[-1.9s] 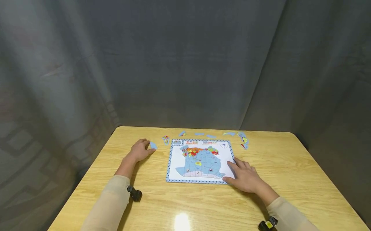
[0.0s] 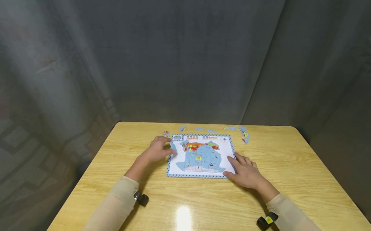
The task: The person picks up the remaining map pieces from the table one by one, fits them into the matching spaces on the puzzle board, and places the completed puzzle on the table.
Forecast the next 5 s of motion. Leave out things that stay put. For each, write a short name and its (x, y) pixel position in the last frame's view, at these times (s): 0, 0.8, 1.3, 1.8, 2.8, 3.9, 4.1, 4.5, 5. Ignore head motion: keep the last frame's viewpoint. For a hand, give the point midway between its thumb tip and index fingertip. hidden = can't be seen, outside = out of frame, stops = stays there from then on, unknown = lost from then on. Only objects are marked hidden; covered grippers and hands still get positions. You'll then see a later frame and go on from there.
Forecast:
light blue ocean puzzle piece: (173, 146) (175, 155) (175, 156) stops
multicolored Africa puzzle piece: (166, 133) (166, 133) (166, 133) (166, 133) (166, 133) (167, 135) (167, 135) (166, 136) (174, 139)
left hand: (174, 146) (177, 157) (177, 159) (178, 158) (173, 142) (171, 136) (170, 136) (170, 136) (178, 139)

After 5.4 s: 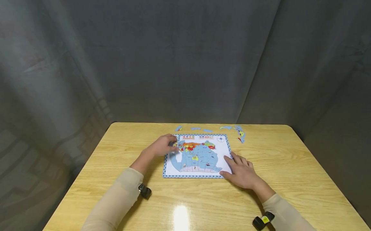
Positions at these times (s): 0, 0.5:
left hand: (179, 145) (182, 152)

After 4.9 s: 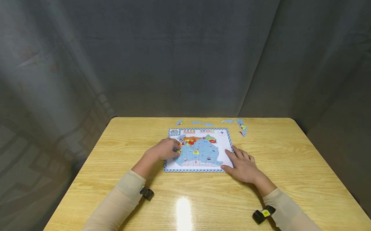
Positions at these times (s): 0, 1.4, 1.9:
left hand: (181, 154) (184, 150) (185, 141)

